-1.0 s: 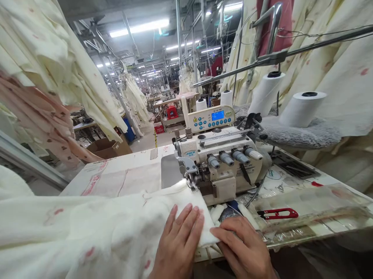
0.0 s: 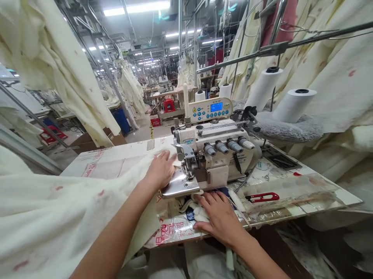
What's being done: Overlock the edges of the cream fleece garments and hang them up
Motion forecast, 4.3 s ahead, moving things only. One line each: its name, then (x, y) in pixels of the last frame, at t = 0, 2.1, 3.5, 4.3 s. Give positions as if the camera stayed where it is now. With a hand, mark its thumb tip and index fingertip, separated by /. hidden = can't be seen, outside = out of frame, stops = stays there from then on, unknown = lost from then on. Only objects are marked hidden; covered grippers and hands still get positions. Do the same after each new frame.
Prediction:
cream fleece garment: hidden outside (64, 240) (88, 226)
left hand: (172, 166)/(175, 157) outside (117, 146)/(121, 147) (97, 155)/(99, 153)
right hand: (195, 225)/(195, 198) outside (200, 198)/(197, 193) (198, 237)/(185, 234)

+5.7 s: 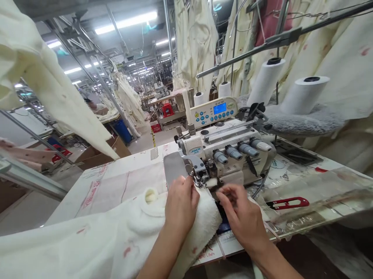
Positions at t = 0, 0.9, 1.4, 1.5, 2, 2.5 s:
cream fleece garment: (111, 240) (131, 227) (124, 239) (122, 247) (109, 255) (119, 249)
left hand: (191, 187)/(194, 191) (192, 186)/(192, 191) (217, 247)/(218, 227) (215, 242)/(219, 227) (214, 250)/(220, 242) (192, 236)/(209, 211)
right hand: (219, 191)/(218, 190) (217, 203)/(206, 188) (219, 242)/(218, 246) (221, 242)/(223, 252) (235, 247)/(220, 240) (238, 229)/(228, 229)

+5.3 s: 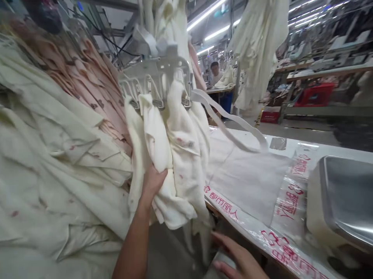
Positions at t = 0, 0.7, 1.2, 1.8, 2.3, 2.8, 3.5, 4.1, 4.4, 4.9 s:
cream fleece garment: (164, 170) (259, 214) (267, 200) (252, 182) (269, 188) (261, 184) (267, 190) (271, 184) (285, 195) (292, 198)
left hand: (165, 167)/(160, 167) (338, 186)/(356, 163) (296, 141)/(293, 121) outside outside outside outside outside outside unknown

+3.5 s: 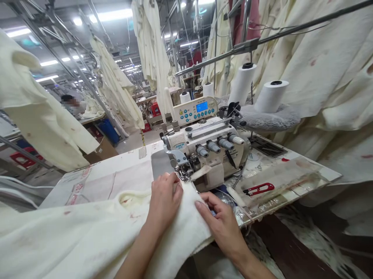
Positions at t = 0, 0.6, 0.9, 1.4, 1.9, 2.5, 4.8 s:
cream fleece garment: (99, 240) (101, 228) (109, 233) (100, 242) (89, 247) (94, 241) hidden
left hand: (178, 182)/(180, 186) (176, 179)/(177, 179) (198, 229)/(198, 208) (199, 239)/(206, 232) (189, 231)/(197, 211) (172, 198)/(181, 180) outside
right hand: (195, 202)/(193, 202) (199, 196)/(196, 186) (199, 231)/(200, 231) (208, 230)/(206, 240) (217, 216)/(208, 220) (198, 185)/(193, 184) outside

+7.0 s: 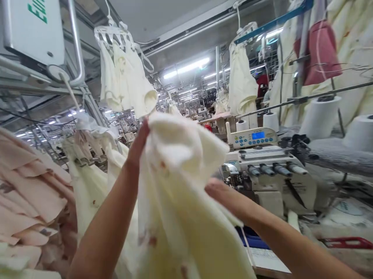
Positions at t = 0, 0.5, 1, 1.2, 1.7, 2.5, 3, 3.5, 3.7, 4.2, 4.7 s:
cream fleece garment: (181, 201) (196, 252) (179, 210) (182, 210) (183, 207) (188, 212) (193, 213) (188, 212) (191, 214) (190, 212) (192, 204)
right hand: (201, 182)/(189, 195) (233, 228)/(244, 242) (264, 227)/(276, 247) (236, 201)/(245, 217) (244, 212)/(245, 216) (247, 195)/(245, 199) (248, 217)/(247, 209) (246, 221)/(236, 217) (244, 221)/(237, 225) (246, 211)/(242, 201) (249, 213)/(246, 220)

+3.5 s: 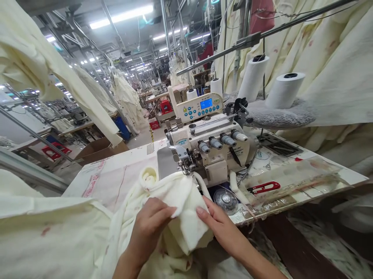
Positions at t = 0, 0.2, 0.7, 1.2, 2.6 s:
cream fleece garment: (128, 229) (131, 231) (133, 227) (133, 218) (131, 230)
left hand: (170, 213)/(177, 211) (189, 220)/(195, 215) (192, 193)/(194, 181) (196, 200)/(198, 186) (172, 203)/(185, 184)
right hand: (197, 207)/(188, 202) (195, 209)/(189, 213) (198, 193)/(194, 180) (200, 195)/(199, 200) (206, 195)/(201, 194)

